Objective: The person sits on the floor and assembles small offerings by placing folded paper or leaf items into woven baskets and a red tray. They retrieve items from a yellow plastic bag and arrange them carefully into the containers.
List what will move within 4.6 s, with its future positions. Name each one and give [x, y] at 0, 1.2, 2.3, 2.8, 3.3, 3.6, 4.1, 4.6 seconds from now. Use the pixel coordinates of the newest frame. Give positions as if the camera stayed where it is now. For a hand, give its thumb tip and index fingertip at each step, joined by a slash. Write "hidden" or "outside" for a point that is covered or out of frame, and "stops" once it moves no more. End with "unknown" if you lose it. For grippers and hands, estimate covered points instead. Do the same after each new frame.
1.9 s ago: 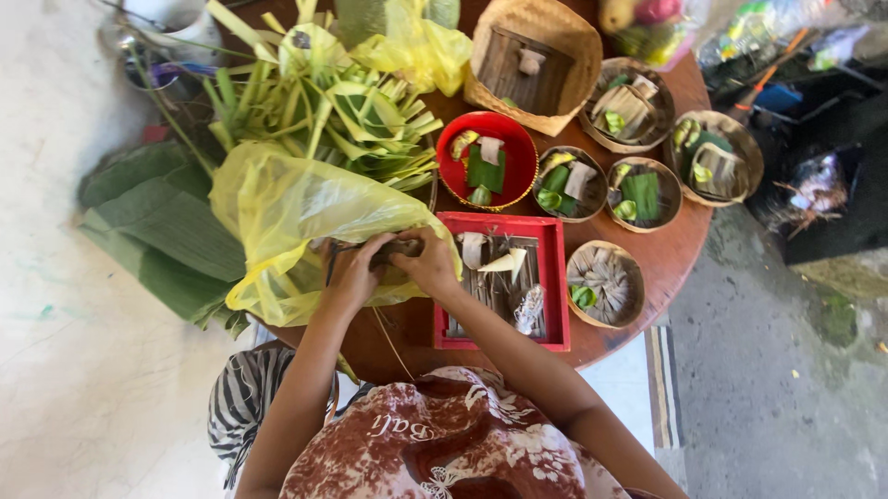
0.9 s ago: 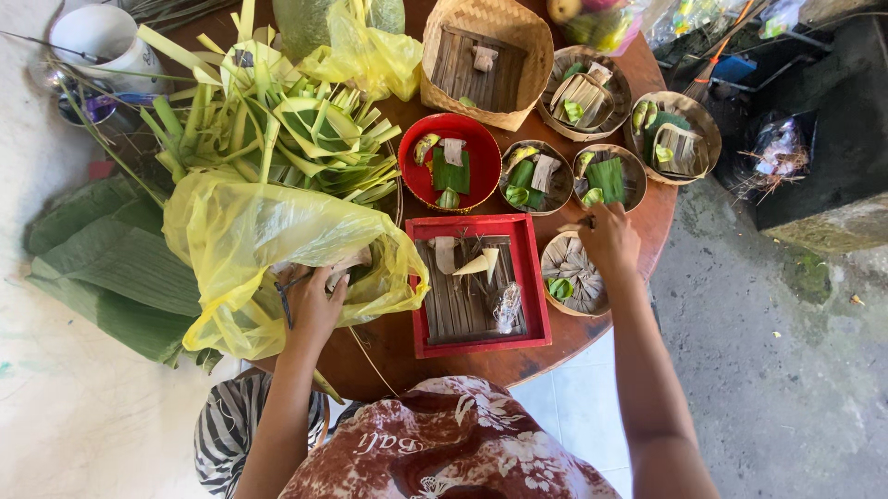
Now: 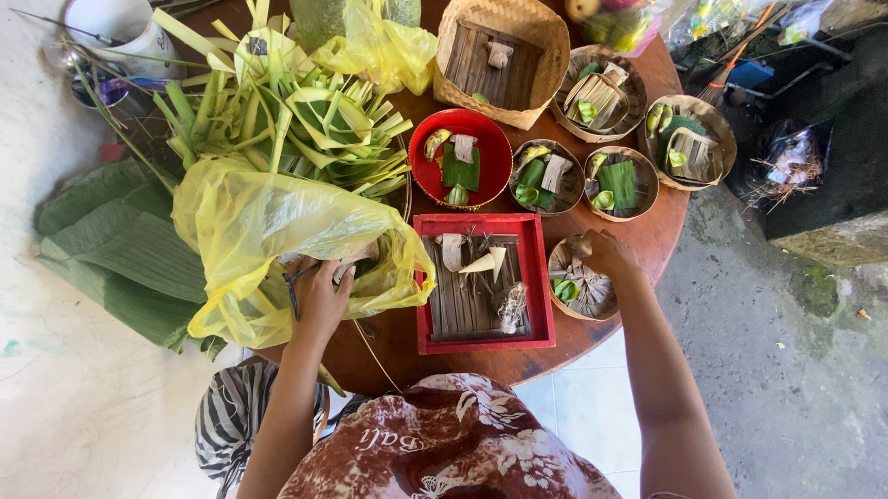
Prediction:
open yellow plastic bag: [291, 247] [274, 242] [283, 249] stops
folded dried leaf packet: hidden hidden hidden hidden hidden [358, 270] [371, 270] [390, 272]
folded grey dried leaf packet: hidden hidden hidden hidden hidden hidden [351, 282] [378, 281]
left hand: [353, 270]/[344, 256] [331, 277]/[320, 245] [360, 286]/[347, 261] [359, 279]/[345, 260] [354, 276]/[342, 260] [342, 275]/[335, 256] [372, 296]/[362, 263] [353, 279]/[348, 249]
right hand: [582, 262]/[586, 237] [355, 258]/[370, 237] [370, 277]/[379, 254] [372, 281]/[382, 268] [372, 282]/[380, 260] [374, 283]/[386, 266] [380, 282]/[390, 268] [387, 280]/[404, 278]

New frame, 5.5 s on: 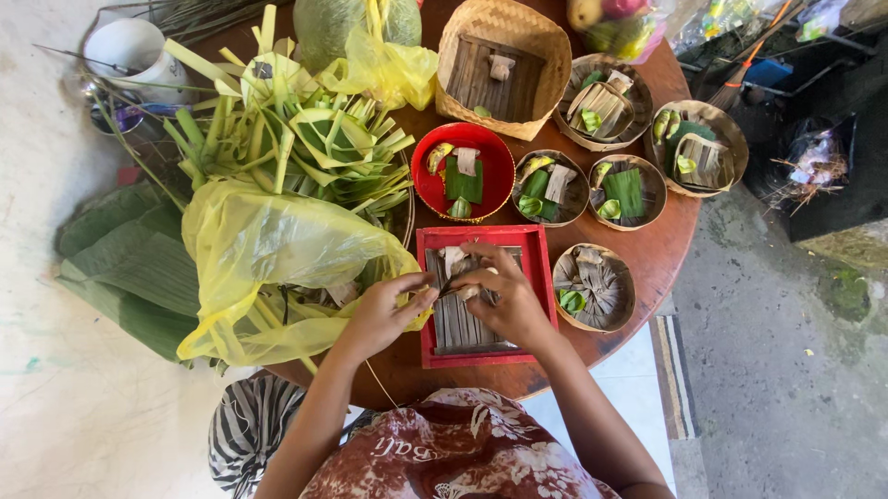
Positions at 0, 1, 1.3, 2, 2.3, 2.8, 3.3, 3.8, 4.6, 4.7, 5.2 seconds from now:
open yellow plastic bag: [289, 268] [289, 268] [289, 268] [289, 268] [289, 268] [289, 268] [289, 268] [289, 268] [267, 291] [271, 283] [273, 263]
folded dried leaf packet: [469, 288] [621, 201] [613, 206] [621, 192] stops
folded grey dried leaf packet: [441, 288] [452, 224] [453, 224] [567, 158] [697, 129] [689, 142] [682, 137] [681, 135] [659, 149] stops
left hand: [433, 290]/[434, 279] [429, 246]/[436, 245] [429, 248]/[436, 245] [492, 226]/[500, 218] [471, 228]/[480, 221] [455, 233]/[466, 227] [459, 237]/[470, 232] [455, 237]/[468, 231] [248, 312]/[241, 309] [227, 322]/[213, 318] [195, 312]/[141, 247]
right hand: [469, 299]/[460, 282] [625, 194]/[631, 185] [609, 199]/[615, 178] [566, 206]/[560, 204] [695, 153]/[693, 152] [696, 158]/[699, 159] [681, 155]/[688, 160] [686, 138]/[691, 148] [399, 268]/[388, 264] [352, 295]/[339, 291] [279, 239]/[257, 205]

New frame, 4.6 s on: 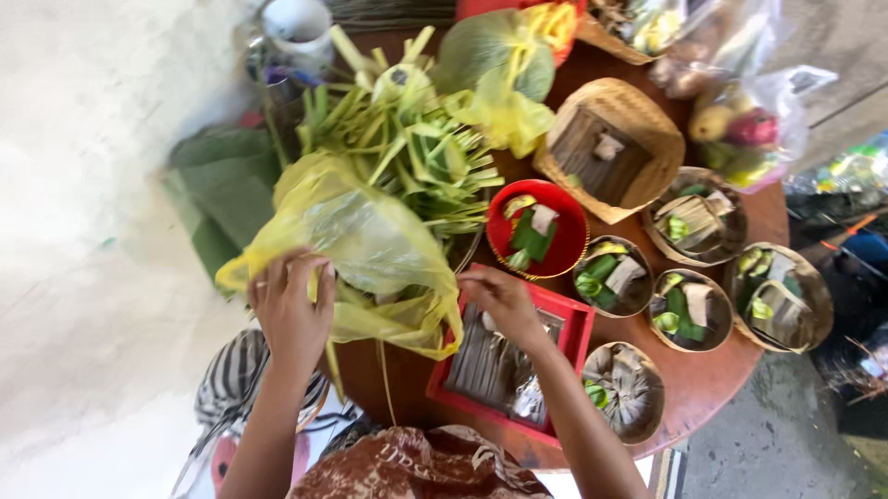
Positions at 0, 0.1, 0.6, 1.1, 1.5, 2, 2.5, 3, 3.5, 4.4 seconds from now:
open yellow plastic bag: [347, 261] [354, 253] [365, 235] [373, 240] [380, 241] [383, 245] [344, 249] stops
bunch of dried palm-leaf ornaments: hidden hidden [336, 215] [338, 217] [382, 235] [424, 215] [369, 263] [350, 250] [351, 256] [363, 251]
left hand: [335, 274]/[330, 268] [314, 275]/[304, 266] [287, 254]/[275, 184] [275, 259]/[270, 183] [283, 255]/[283, 180] [305, 260]/[292, 193] [393, 308]/[353, 240] [346, 256]/[320, 206] [325, 248]/[322, 215] [346, 240]/[322, 214]
right hand: [473, 287]/[463, 280] [423, 295]/[411, 286] [381, 219]/[377, 183] [345, 217]/[348, 207] [439, 219]/[434, 210] [507, 207]/[500, 194] [384, 251]/[386, 236] [414, 274]/[408, 250] [401, 295]/[413, 232] [389, 296]/[425, 255]

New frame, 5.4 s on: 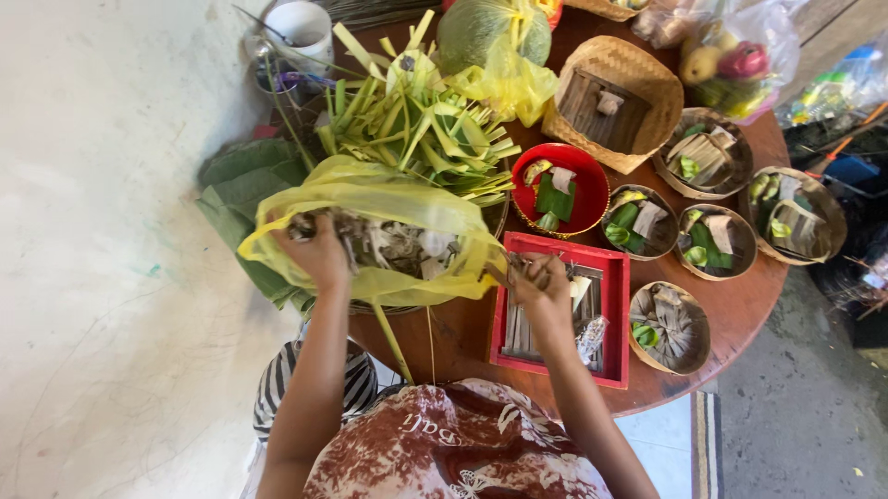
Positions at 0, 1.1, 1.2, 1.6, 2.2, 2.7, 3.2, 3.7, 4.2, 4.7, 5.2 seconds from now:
bunch of dried palm-leaf ornaments: [347, 236] [375, 233] stops
small V-shaped dried leaf ornament: hidden [600, 190] [589, 185] [567, 193] stops
small V-shaped dried leaf ornament: hidden hidden hidden hidden [617, 276] [607, 281] [594, 281] [590, 292] stops
small V-shaped dried leaf ornament: hidden hidden hidden hidden hidden hidden hidden [666, 235] [659, 220] [648, 231] [648, 231]
small V-shaped dried leaf ornament: hidden hidden hidden hidden hidden hidden hidden hidden [667, 214] [640, 116] [618, 113]
left hand: [324, 215]/[272, 219] [399, 268]/[370, 238] [398, 268]/[370, 238] [390, 265]/[363, 238] [415, 257]/[396, 227] [400, 262]/[381, 229] [400, 264]/[383, 230] [392, 260]/[373, 228] [389, 254]/[369, 221] [387, 255]/[366, 232] [357, 252]/[349, 237]
right hand: [515, 285]/[526, 275] [598, 193]/[615, 187] [600, 192]/[616, 186] [646, 220]/[652, 209] [617, 275]/[622, 265] [616, 274]/[621, 272] [609, 279]/[614, 274] [671, 234]/[679, 228] [671, 207]/[675, 202] [681, 91]/[683, 95] [498, 207]/[490, 207]

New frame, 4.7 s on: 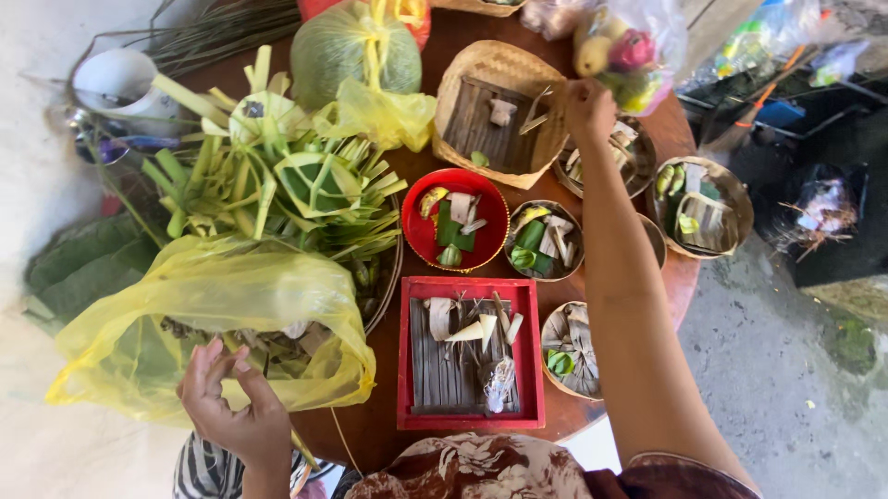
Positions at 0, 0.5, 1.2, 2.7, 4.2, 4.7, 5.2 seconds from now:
open yellow plastic bag: [222, 326] [222, 326] [235, 312] [234, 315] [227, 314] stops
bunch of dried palm-leaf ornaments: [229, 342] [229, 342] [225, 318] [225, 325] [204, 324] [187, 320] [241, 346]
small V-shaped dried leaf ornament: [536, 115] [513, 120] stops
small V-shaped dried leaf ornament: hidden hidden hidden hidden [253, 358] [353, 358] [463, 327]
left hand: [242, 363]/[201, 350] [209, 362]/[192, 349] [230, 351]/[212, 318] [224, 338]/[193, 333] [209, 342]/[174, 344] [210, 333]/[177, 335] [277, 359]/[268, 357]
right hand: [570, 86]/[573, 90] [365, 280]/[358, 280] [264, 325]/[284, 293] [270, 331]/[270, 309] [280, 346]/[293, 338] [382, 340]/[391, 348] [475, 324]/[475, 323]

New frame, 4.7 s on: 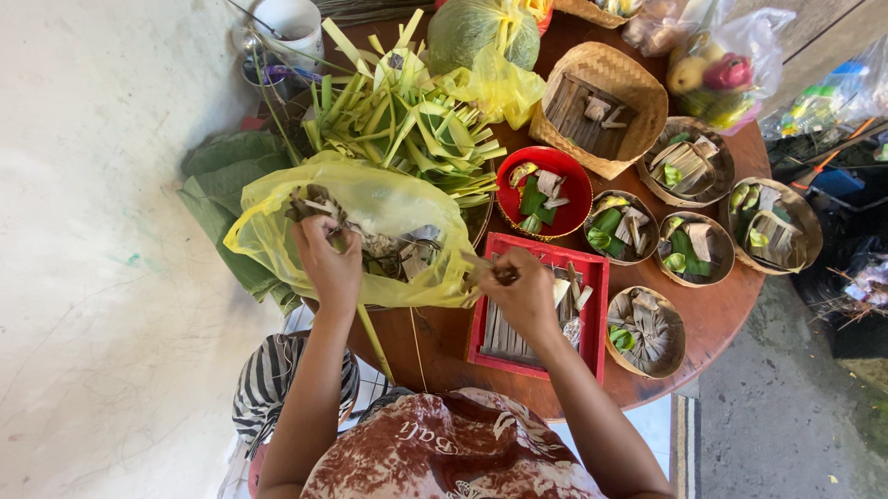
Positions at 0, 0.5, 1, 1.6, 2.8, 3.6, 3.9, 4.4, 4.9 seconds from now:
bunch of dried palm-leaf ornaments: [330, 222] [348, 260] stops
small V-shaped dried leaf ornament: [479, 269] [582, 256] [505, 282] [586, 266] [713, 187] stops
small V-shaped dried leaf ornament: hidden [553, 270] [482, 286] [498, 292] [524, 274] [798, 227] [783, 226] hidden hidden
left hand: [349, 234]/[331, 226] [408, 262]/[401, 258] [495, 287]/[509, 281] [508, 289]/[519, 288] [522, 261]/[537, 261] [524, 257]/[528, 255] [527, 259]/[531, 256] [534, 271]/[543, 265] [408, 283]/[411, 284]
right hand: [490, 271]/[497, 278] [580, 268]/[581, 267] [507, 304]/[512, 298] [585, 283]/[585, 281] [597, 267]/[588, 247] [791, 235]/[787, 235] [795, 228]/[793, 226] [791, 201]/[789, 193] [473, 245]/[457, 239]

